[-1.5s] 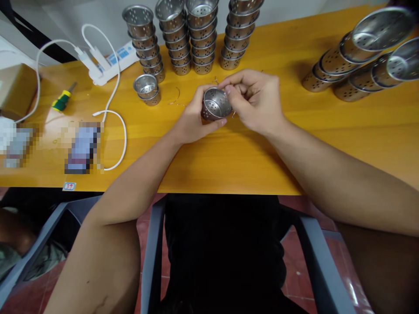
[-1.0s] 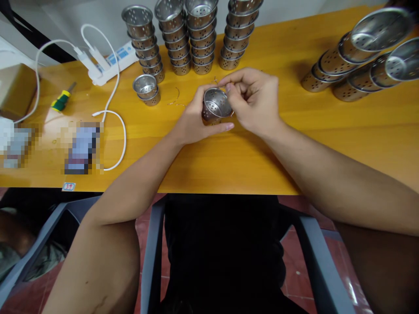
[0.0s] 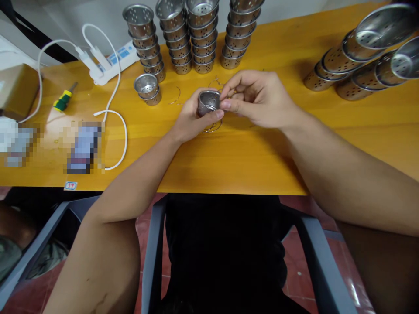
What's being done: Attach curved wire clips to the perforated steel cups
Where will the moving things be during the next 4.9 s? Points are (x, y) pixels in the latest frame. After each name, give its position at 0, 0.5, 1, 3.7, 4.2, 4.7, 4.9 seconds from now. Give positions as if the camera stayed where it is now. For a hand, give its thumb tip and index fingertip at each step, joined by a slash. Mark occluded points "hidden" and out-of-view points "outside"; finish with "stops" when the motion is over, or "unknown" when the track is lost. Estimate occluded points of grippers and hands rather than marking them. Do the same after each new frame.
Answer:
perforated steel cup: (209, 102) (212, 103) (213, 102) (331, 94) (335, 94) (342, 95) (342, 95)
perforated steel cup: (147, 85) (147, 85) (147, 85) (147, 85) (145, 85) (142, 78) (162, 74)
left hand: (218, 117)/(217, 95) (224, 119)/(217, 93) (222, 120)/(216, 94) (163, 89)/(155, 87) (153, 83)/(141, 82) (145, 91)/(132, 72) (173, 88)/(149, 59)
right hand: (219, 111)/(220, 102) (218, 111)/(225, 104) (216, 112)/(223, 109) (306, 106)/(328, 82) (275, 116)/(277, 114) (268, 114)/(271, 116) (260, 117)/(267, 112)

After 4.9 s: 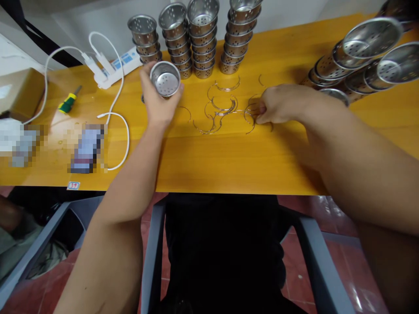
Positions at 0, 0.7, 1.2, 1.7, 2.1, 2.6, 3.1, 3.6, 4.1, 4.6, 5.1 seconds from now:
perforated steel cup: (165, 79) (185, 89) (195, 92) (198, 88) (197, 89) (193, 90) (196, 91) (198, 92) (199, 93) (202, 95) (204, 100)
curved wire clip: (251, 120) (249, 121) (243, 103) (237, 103) (238, 101) (235, 101) (237, 98) (237, 96) (238, 95) (225, 94) (214, 98)
left hand: (175, 92)/(152, 65) (199, 101)/(179, 71) (208, 109)/(189, 71) (202, 109)/(190, 74) (203, 104)/(191, 75) (203, 101)/(191, 75) (204, 102)/(194, 73) (204, 112)/(194, 79) (209, 106)/(196, 80) (207, 109)/(200, 81) (212, 114)/(206, 88)
right hand: (259, 120)/(265, 115) (256, 115)/(263, 117) (238, 105)/(240, 99) (233, 106)/(239, 97) (229, 96)/(239, 96) (226, 101)/(232, 98) (224, 96)/(238, 96) (232, 100)/(236, 96) (230, 97)/(235, 92) (216, 93)/(223, 94) (200, 99)/(212, 97)

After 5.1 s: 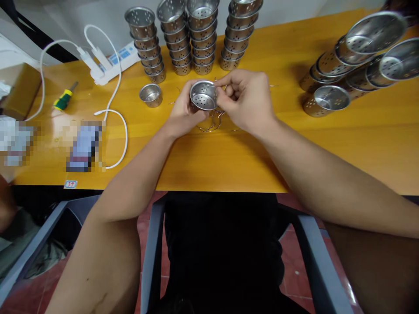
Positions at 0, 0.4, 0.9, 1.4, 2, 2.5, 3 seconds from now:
perforated steel cup: (204, 96) (208, 99) (211, 100) (209, 102) (210, 103) (209, 103) (207, 96)
curved wire clip: (214, 94) (217, 96) (215, 98) (213, 99) (211, 103) stops
left hand: (212, 111)/(206, 84) (217, 114)/(209, 88) (217, 120)/(212, 89) (219, 114)/(211, 93) (221, 119)/(214, 93) (220, 117)/(214, 93) (217, 109)/(208, 83)
right hand: (200, 95)/(212, 93) (204, 96)/(215, 96) (204, 96)/(217, 95) (203, 94)/(216, 96) (206, 103)/(223, 99) (205, 108)/(221, 104) (204, 102)/(217, 88)

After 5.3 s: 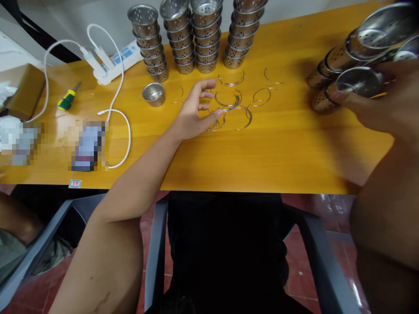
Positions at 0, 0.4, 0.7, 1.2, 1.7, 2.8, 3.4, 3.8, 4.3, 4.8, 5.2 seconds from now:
perforated steel cup: (154, 94) (154, 94) (154, 94) (161, 90) (185, 86) (203, 96) (203, 94) (203, 93) (211, 103) (219, 112) (218, 112)
curved wire clip: (261, 94) (261, 94) (261, 94) (261, 94) (233, 101) (234, 98) (237, 94) (240, 87) (239, 98) (236, 97) (235, 99)
left hand: (219, 118)/(214, 85) (219, 113)/(214, 81) (223, 117)/(210, 78) (176, 91)/(157, 83) (194, 94)/(177, 70) (208, 112)/(201, 77) (209, 112)/(200, 74) (210, 109)/(200, 72) (221, 125)/(218, 84) (221, 136)/(229, 92) (218, 141)/(232, 93)

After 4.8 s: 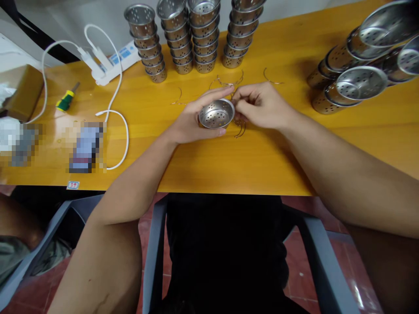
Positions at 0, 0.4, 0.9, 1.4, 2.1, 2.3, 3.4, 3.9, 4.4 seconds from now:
perforated steel cup: (216, 113) (215, 114) (214, 112) (215, 108) (219, 106) (220, 106) (214, 105) (216, 105) (216, 101)
curved wire clip: (234, 99) (232, 100) (230, 96) (230, 85) (227, 93) (228, 94) (220, 105) stops
left hand: (219, 137)/(227, 93) (216, 143)/(230, 94) (216, 134)/(223, 92) (222, 125)/(215, 89) (222, 128)/(218, 95) (224, 128)/(218, 96) (223, 120)/(224, 101) (224, 128)/(223, 95) (226, 115)/(220, 85)
right hand: (218, 109)/(234, 112) (217, 110)/(228, 111) (218, 103)/(225, 102) (226, 88)/(231, 92) (217, 96)/(225, 100) (218, 96)/(224, 102) (226, 111)/(227, 108) (220, 112)/(231, 108) (220, 114)/(221, 87)

